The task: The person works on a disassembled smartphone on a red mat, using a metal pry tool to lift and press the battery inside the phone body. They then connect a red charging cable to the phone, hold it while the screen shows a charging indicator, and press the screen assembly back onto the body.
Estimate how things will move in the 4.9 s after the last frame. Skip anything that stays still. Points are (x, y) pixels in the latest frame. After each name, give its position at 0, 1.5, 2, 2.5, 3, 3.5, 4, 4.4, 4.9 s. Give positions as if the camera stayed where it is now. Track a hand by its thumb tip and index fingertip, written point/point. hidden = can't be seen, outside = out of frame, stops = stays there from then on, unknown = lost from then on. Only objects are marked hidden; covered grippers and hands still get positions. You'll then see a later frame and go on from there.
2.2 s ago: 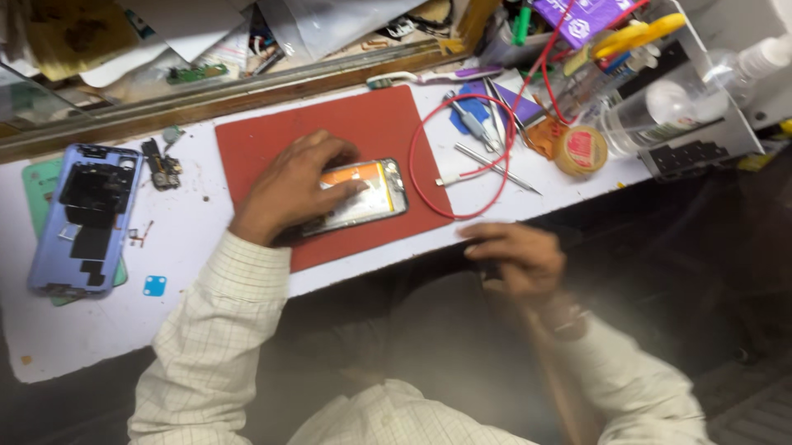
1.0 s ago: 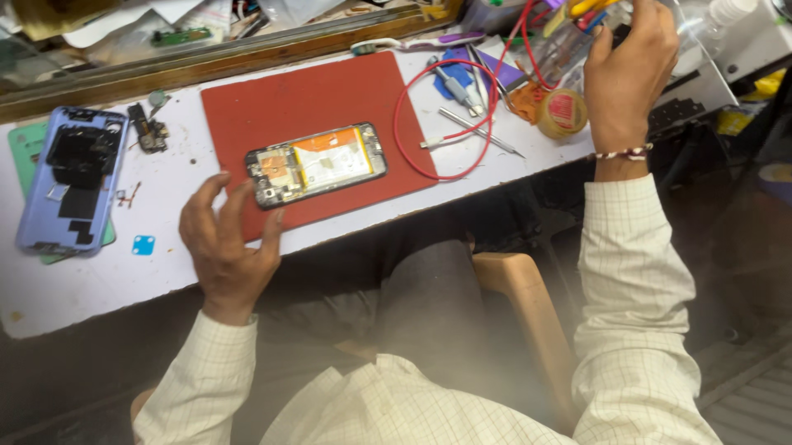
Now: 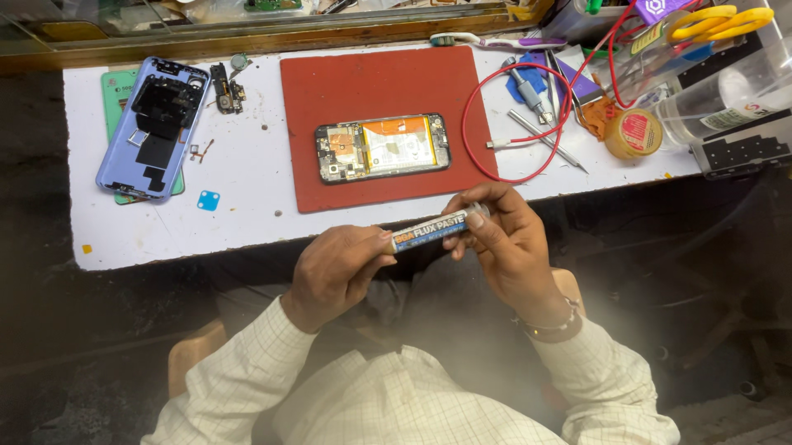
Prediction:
flux paste syringe: (431, 230) (327, 72) (319, 71) (312, 73) (365, 61) (351, 76) (321, 71) (299, 74) (450, 102)
left hand: (394, 258)/(385, 237) (369, 259)/(351, 291) (371, 263)/(358, 282) stops
right hand: (474, 217)/(463, 197) (329, 18)/(336, 29) (317, 16)/(329, 28) (304, 23)/(319, 21) (389, 17)/(398, 26) (373, 39)/(380, 50) (329, 25)/(338, 33) (300, 38)/(311, 30) (492, 79)/(490, 89)

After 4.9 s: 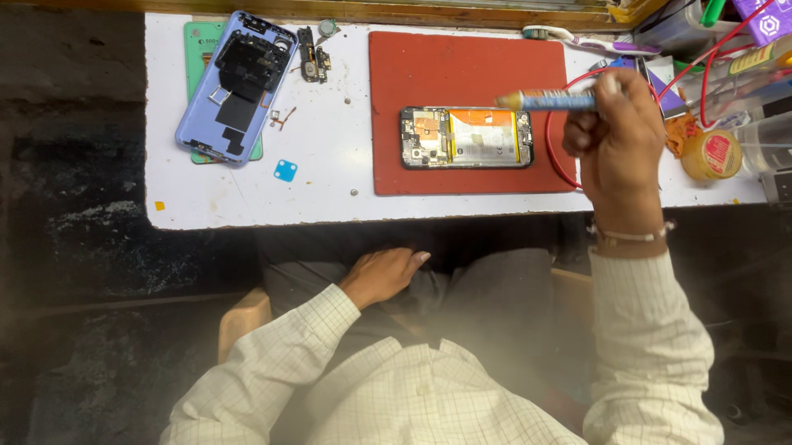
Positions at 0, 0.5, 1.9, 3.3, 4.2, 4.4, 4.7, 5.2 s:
flux paste syringe: (554, 100) (537, 199) (472, 60) (593, 135) (429, 60) (424, 61) (425, 61) (403, 63)
left hand: (427, 253)/(404, 269) (440, 262)/(420, 267) (435, 260)/(413, 265) stops
right hand: (609, 82)/(602, 92) (567, 160)/(553, 152) (515, 24)/(513, 37) (646, 127)/(639, 140) (459, 13)/(459, 24) (454, 13)/(453, 25) (455, 15)/(455, 27) (422, 27)/(433, 27)

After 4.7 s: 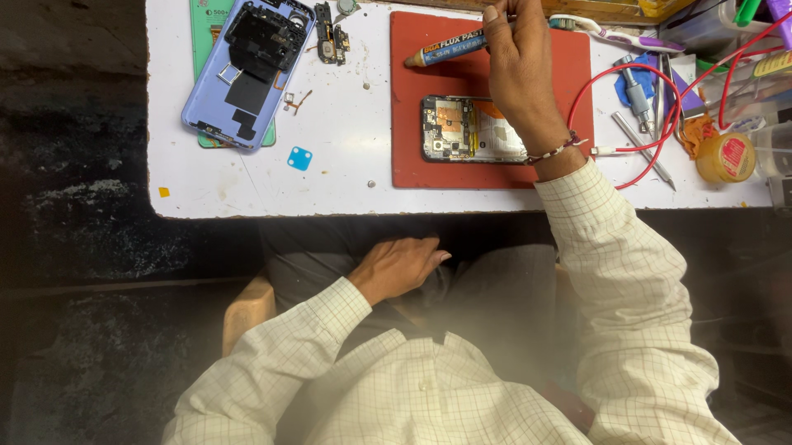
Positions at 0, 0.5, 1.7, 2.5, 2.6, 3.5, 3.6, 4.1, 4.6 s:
flux paste syringe: (453, 47) (434, 49) (478, 40) (453, 28) (445, 28) (551, 212) (537, 231) (579, 240) (610, 249)
small blue syringe cap: hidden hidden hidden hidden hidden hidden (439, 252) (464, 215) (482, 217)
left hand: (445, 254)/(423, 258) (444, 253)/(424, 256) (443, 252)/(421, 255) (443, 252)/(422, 254) (443, 252)/(421, 255) (442, 239)/(432, 255) (443, 235)/(442, 257) (467, 194)/(477, 224) (496, 199)/(490, 231)
right hand: outside/(488, 12) (456, 10)/(467, 11) outside/(511, 8) outside outside (580, 198)/(562, 199) (558, 221)/(546, 222) (576, 233)/(569, 229) (594, 239)/(590, 234)

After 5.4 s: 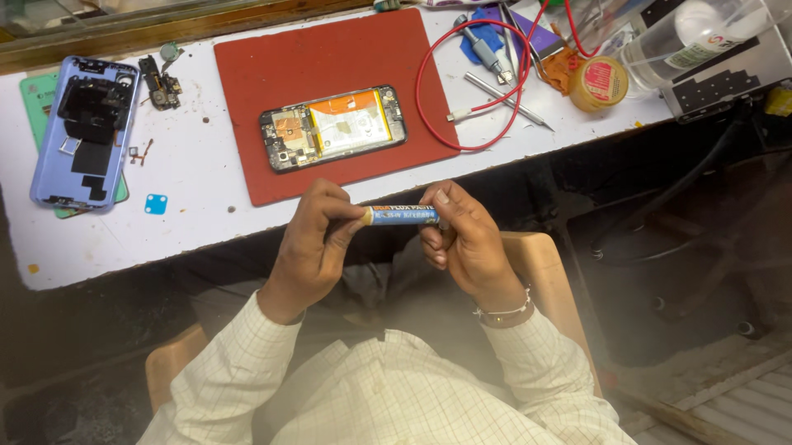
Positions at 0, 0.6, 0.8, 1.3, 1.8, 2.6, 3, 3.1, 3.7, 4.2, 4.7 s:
flux paste syringe: (401, 214) (490, 32) (464, 19) (430, 32) stops
small blue syringe cap: (408, 93) outside outside (385, 43) stops
silver metal pry knife: (509, 101) (509, 101) (502, 98) (487, 91) (522, 49) (484, 132) (483, 142) (488, 136) (290, 40) (279, 36) (282, 38)
left hand: (361, 222)/(354, 213) (296, 179)/(273, 156) (284, 169)/(255, 147) (287, 168)/(254, 145) (289, 170)/(255, 145) (317, 169)/(271, 107) (308, 172)/(262, 115) (307, 172)/(262, 119) (282, 148)/(235, 117) stops
right hand: (442, 195)/(429, 208) (491, 56)/(503, 19) (457, 37)/outside (479, 98)/(484, 78) (510, 37)/(509, 24) (484, 124)/(511, 113) (459, 129)/(456, 122) (462, 120)/(458, 115) (279, 49)/(274, 38) stops

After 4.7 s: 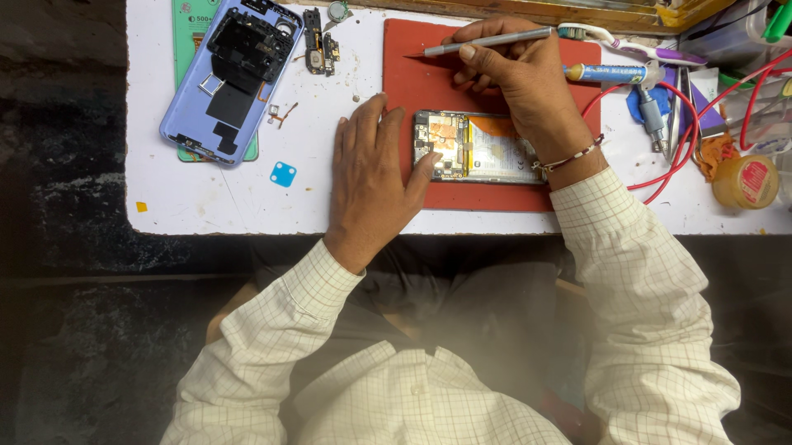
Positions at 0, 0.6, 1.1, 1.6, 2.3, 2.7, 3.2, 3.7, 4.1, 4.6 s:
silver metal pry knife: (483, 43) (482, 43) (483, 40) (484, 40) (512, 30) (647, 148) (651, 221) (622, 219) (605, 214) (594, 211)
left hand: (436, 156)/(395, 109) (436, 156)/(395, 109) (435, 156)/(394, 110) (436, 157)/(394, 108) (433, 157)/(395, 109) (444, 159)/(415, 110) (519, 190)/(521, 105) (520, 195)/(535, 114) stops
right hand: (465, 48)/(462, 38) (467, 48)/(462, 38) (468, 45)/(464, 37) (467, 43)/(465, 36) (514, 19)/(501, 22) (655, 148)/(633, 137) (639, 214)/(647, 204) (606, 204)/(620, 196) (593, 201)/(609, 198) (581, 200)/(600, 193)

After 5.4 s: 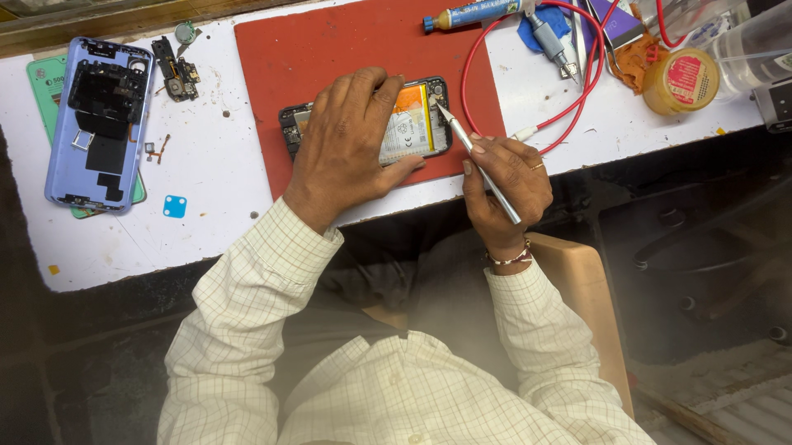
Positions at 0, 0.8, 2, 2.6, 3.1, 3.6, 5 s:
silver metal pry knife: (480, 164) (480, 163) (479, 164) (479, 164) (479, 164) (478, 163) (513, 156)
left hand: (420, 165)/(398, 80) (421, 165)/(397, 79) (420, 168)/(398, 81) (419, 167)/(397, 80) (418, 167)/(396, 81) (419, 167)/(395, 80) (421, 111)/(413, 112)
right hand: (469, 155)/(474, 145) (471, 155)/(476, 147) (469, 154)/(474, 145) (469, 155)/(474, 146) (469, 155)/(474, 146) (469, 154)/(474, 145) (498, 149)/(504, 139)

